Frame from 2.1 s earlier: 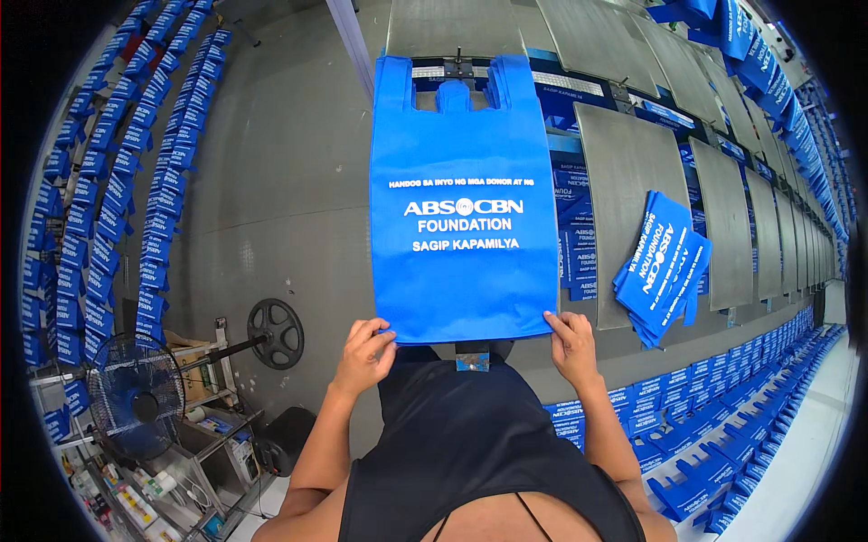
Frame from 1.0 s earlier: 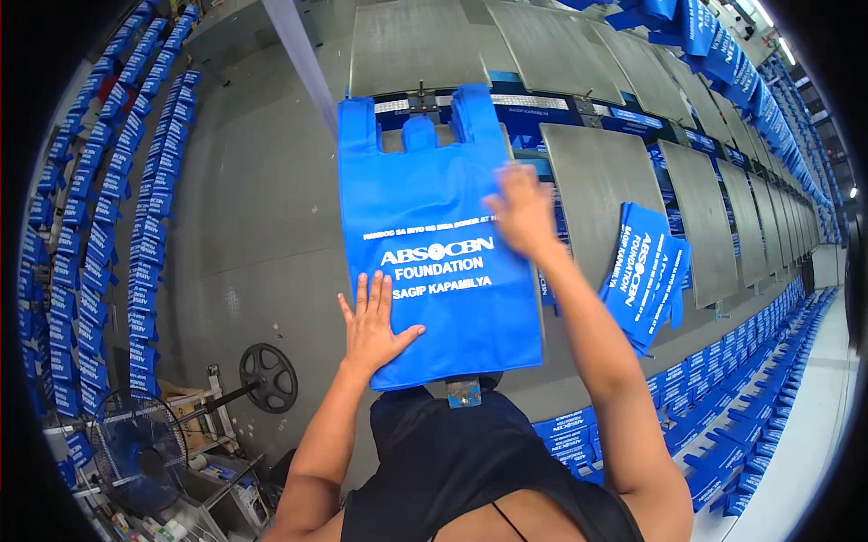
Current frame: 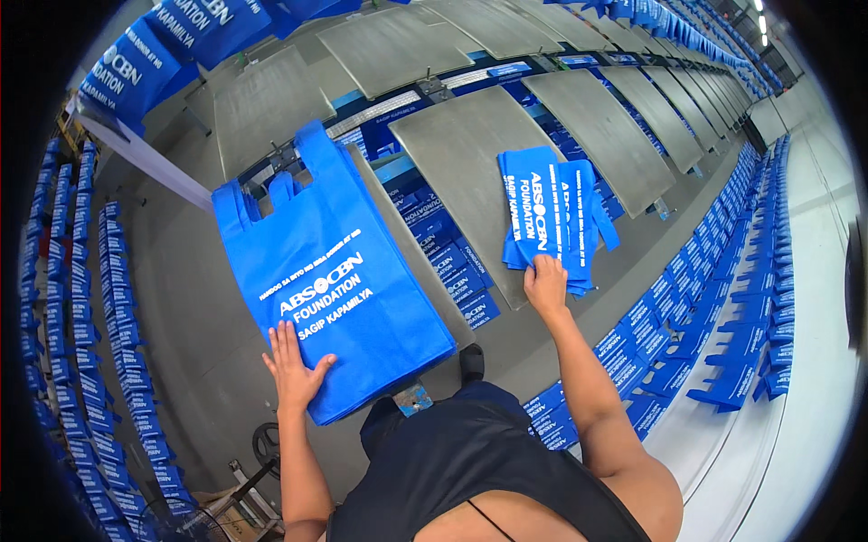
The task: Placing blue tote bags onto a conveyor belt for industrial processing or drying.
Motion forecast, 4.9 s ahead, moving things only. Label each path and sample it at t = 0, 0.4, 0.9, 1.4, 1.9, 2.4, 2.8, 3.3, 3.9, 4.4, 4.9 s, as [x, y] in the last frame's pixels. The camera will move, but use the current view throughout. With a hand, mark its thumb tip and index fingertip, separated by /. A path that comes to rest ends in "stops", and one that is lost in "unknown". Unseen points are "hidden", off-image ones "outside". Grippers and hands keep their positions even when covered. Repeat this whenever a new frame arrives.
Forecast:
blue printed tote bag: [533, 210] [605, 274] [618, 391] [651, 352] [574, 384] [445, 196] [166, 114] [319, 271] [325, 285] [334, 282] [340, 281]
left hand: [332, 358]/[286, 324] [529, 307]/[535, 263] [612, 370]/[626, 363] [674, 286]/[679, 283] [543, 361]/[543, 353] [281, 116]/[270, 114] [50, 223]/[49, 201] [309, 390]/[305, 382] [261, 336]/[247, 329] [229, 256]/[217, 235] [240, 238]/[224, 210]
right hand: [524, 269]/[534, 263] [666, 285]/[661, 282] [637, 401]/[662, 380] [724, 382]/[730, 371] [630, 390]/[636, 383] [506, 26]/[523, 22] outside [442, 310]/[443, 305] [414, 281]/[423, 260] [322, 162]/[330, 152] [340, 152]/[357, 136]

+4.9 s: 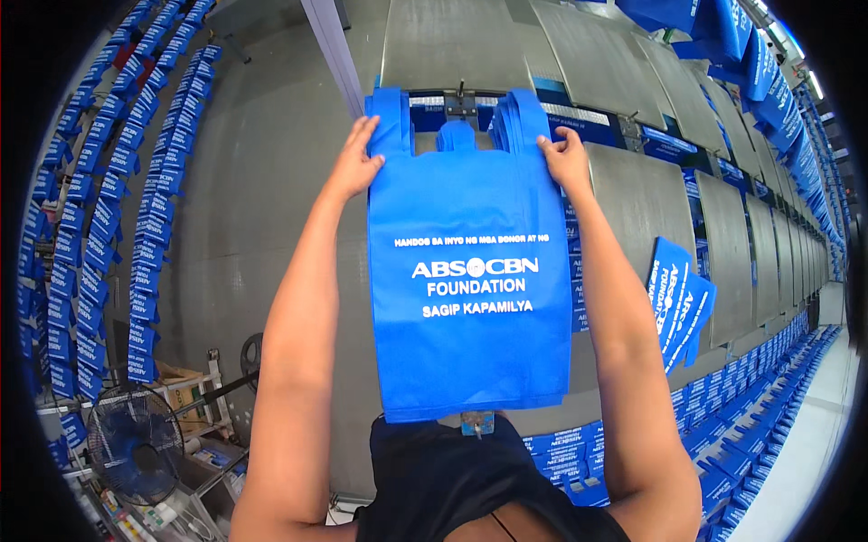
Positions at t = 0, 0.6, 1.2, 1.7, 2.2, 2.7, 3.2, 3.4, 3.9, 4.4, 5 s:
blue printed tote bag: [666, 287] [666, 287] [666, 287] [663, 352] [659, 375] [658, 423] [609, 473] [593, 460] [606, 226] [535, 119] [472, 261]
left hand: [379, 160]/[377, 118] [432, 381]/[421, 332] [427, 414]/[419, 362] [622, 389]/[649, 355] [666, 422]/[673, 418] [635, 407]/[640, 396] [606, 460]/[609, 457] [597, 435]/[597, 429] outside [195, 252]/[182, 235] [391, 380]/[389, 374]
right hand: [537, 141]/[556, 134] [510, 377]/[532, 324] [592, 357]/[625, 330] [701, 377]/[694, 374] [662, 444]/[683, 432] [682, 467]/[688, 459] [582, 505]/[586, 501] [628, 492]/[630, 491] [792, 120]/[789, 119] [747, 284]/[752, 268] [558, 363]/[560, 357]

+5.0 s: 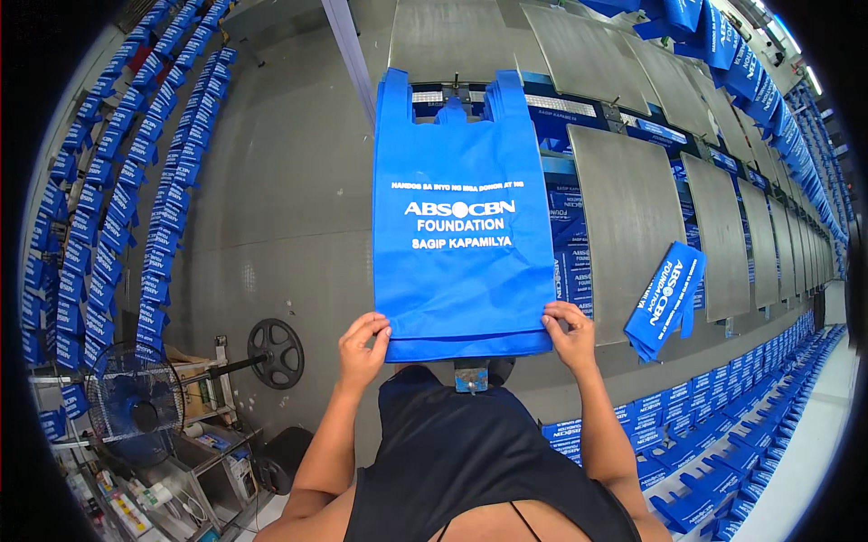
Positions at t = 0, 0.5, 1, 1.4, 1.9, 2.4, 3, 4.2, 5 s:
left hand: [386, 328]/[385, 322] [388, 347]/[388, 342] [432, 300]/[418, 258] [434, 317]/[423, 269] [502, 317]/[507, 284] [425, 232]/[416, 175] [429, 235]/[419, 175] [427, 237]/[425, 183] unknown
right hand: [546, 318]/[548, 312] [547, 335]/[548, 330] [498, 313]/[519, 269] [626, 338]/[650, 313] [621, 329]/[628, 304] [431, 201]/[416, 191] [442, 209]/[423, 200] [441, 212]/[429, 203] [458, 212]/[445, 209]

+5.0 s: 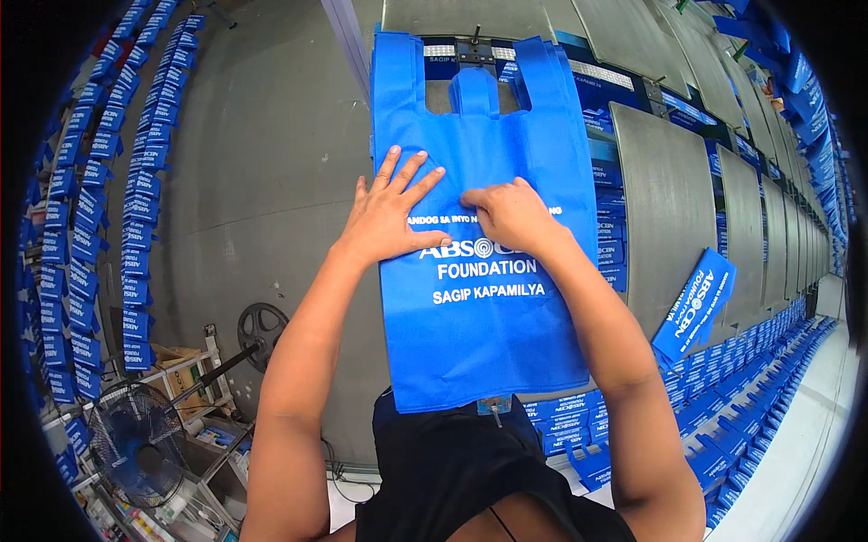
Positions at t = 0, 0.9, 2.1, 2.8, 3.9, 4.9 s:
blue printed tote bag: [693, 305] [693, 305] [693, 305] [693, 305] [693, 305] [715, 382]
right hand: [484, 212]/[466, 205] [505, 209]/[483, 194] [470, 226]/[455, 190] [474, 227]/[491, 196] [617, 322]/[656, 299] [745, 410]/[746, 406]

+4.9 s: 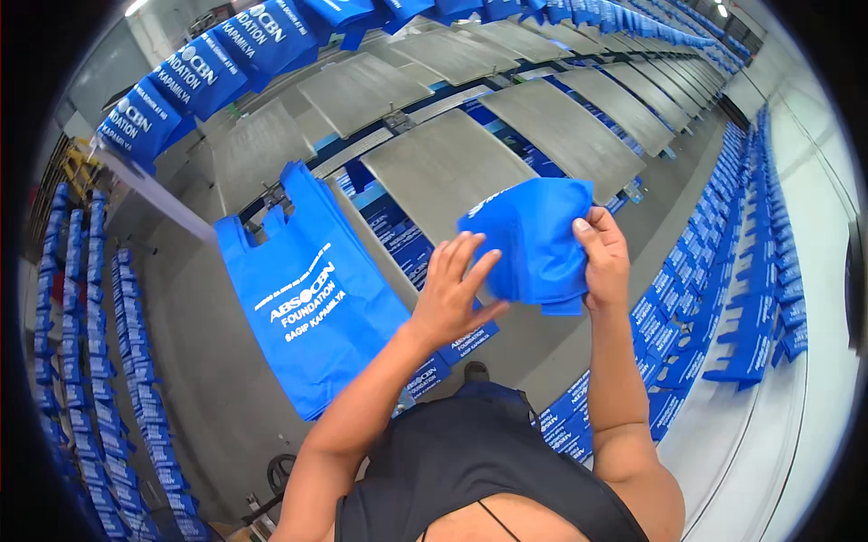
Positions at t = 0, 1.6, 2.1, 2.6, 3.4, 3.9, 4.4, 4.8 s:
blue printed tote bag: [532, 241] [550, 379] [315, 113] [218, 214] [321, 293] stops
left hand: [496, 299]/[491, 258] [492, 364]/[494, 354] [175, 84]/[175, 78] [149, 321]/[144, 299] [317, 415]/[312, 405] [311, 373]/[284, 352] [303, 367]/[278, 358] [289, 374]/[290, 362]
right hand: [576, 224]/[575, 220] [628, 363]/[631, 356] outside [337, 171]/[309, 162] [427, 334]/[414, 328] [380, 321]/[374, 283] [384, 322]/[393, 280] [385, 323]/[403, 301]

